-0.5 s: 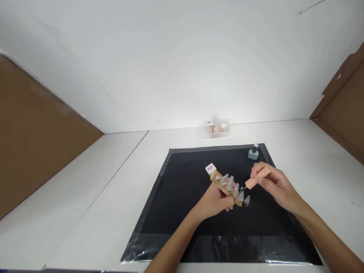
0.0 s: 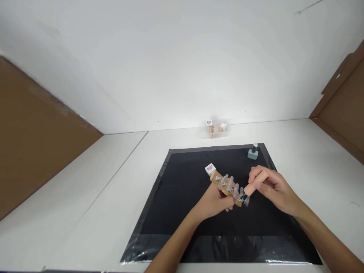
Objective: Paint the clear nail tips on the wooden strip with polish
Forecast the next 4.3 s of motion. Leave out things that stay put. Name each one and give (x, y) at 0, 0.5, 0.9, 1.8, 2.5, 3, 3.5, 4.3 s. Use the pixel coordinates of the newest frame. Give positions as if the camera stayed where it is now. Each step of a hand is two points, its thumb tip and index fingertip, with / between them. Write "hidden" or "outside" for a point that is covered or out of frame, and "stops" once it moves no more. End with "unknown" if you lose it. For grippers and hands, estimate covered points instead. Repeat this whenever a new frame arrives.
right hand: (253, 181)/(254, 194) (249, 180)/(252, 192) (249, 176)/(251, 188) (245, 178)/(250, 190) (247, 178)/(252, 191) (244, 180)/(250, 192) (245, 180)/(250, 192) (255, 175)/(250, 182)

